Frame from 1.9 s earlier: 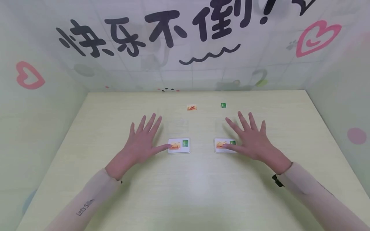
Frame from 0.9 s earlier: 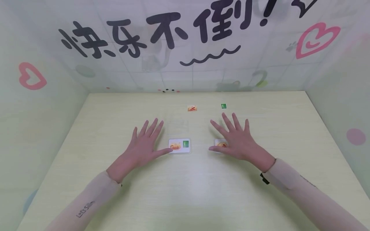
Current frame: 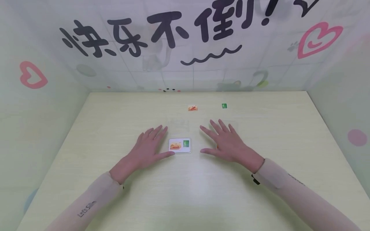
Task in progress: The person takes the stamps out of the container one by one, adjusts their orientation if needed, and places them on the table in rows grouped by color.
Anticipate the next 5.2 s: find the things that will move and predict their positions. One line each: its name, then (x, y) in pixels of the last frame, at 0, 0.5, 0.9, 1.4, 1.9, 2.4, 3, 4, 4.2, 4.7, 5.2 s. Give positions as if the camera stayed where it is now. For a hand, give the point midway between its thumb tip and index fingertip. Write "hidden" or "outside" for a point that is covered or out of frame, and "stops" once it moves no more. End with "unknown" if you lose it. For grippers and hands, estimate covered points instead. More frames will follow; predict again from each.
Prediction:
left hand: (165, 140) (166, 141) (166, 142) (166, 143) (167, 145) stops
right hand: (197, 139) (193, 140) (191, 140) (188, 140) (185, 141) (182, 143) (177, 145) stops

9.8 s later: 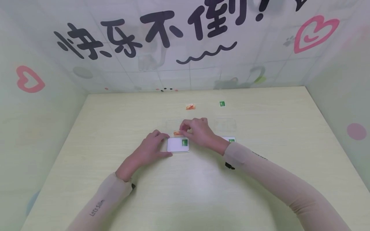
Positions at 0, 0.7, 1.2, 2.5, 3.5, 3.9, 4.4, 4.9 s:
orange and white stamp: (178, 133) (178, 131) (179, 130) (181, 120) (183, 113) (183, 109) (180, 108) (180, 107)
right hand: (174, 132) (175, 130) (175, 129) (176, 117) (179, 109) (179, 106) stops

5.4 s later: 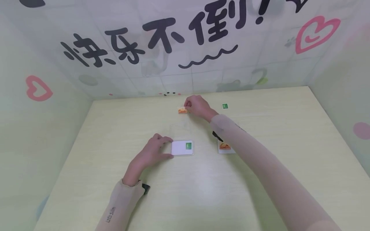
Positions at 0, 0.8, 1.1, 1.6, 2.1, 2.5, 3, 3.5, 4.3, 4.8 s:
right hand: (180, 108) (181, 108) (181, 107) (182, 107) (182, 107) (182, 109) (182, 111) (181, 118) (183, 131) (184, 141)

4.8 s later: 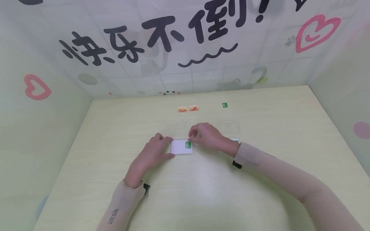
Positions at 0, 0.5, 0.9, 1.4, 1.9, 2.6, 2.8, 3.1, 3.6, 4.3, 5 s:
green stamp: (188, 145) (188, 145) (188, 145) (188, 145) (189, 144) (188, 145) (187, 145) (186, 144) (188, 139) (193, 130) (203, 117)
right hand: (184, 140) (185, 144) (185, 145) (185, 145) (186, 144) (185, 146) (184, 146) (183, 145) (185, 140) (191, 131) (200, 119)

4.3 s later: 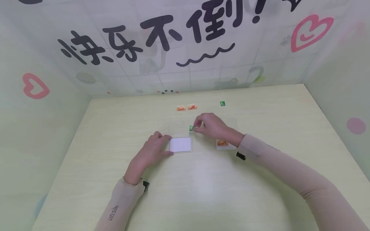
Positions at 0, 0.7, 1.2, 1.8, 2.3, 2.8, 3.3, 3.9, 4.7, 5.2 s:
green stamp: (191, 128) (201, 116) (207, 112) (212, 106) (215, 104) stops
right hand: (189, 129) (198, 118) (204, 114) (210, 108) (212, 105) stops

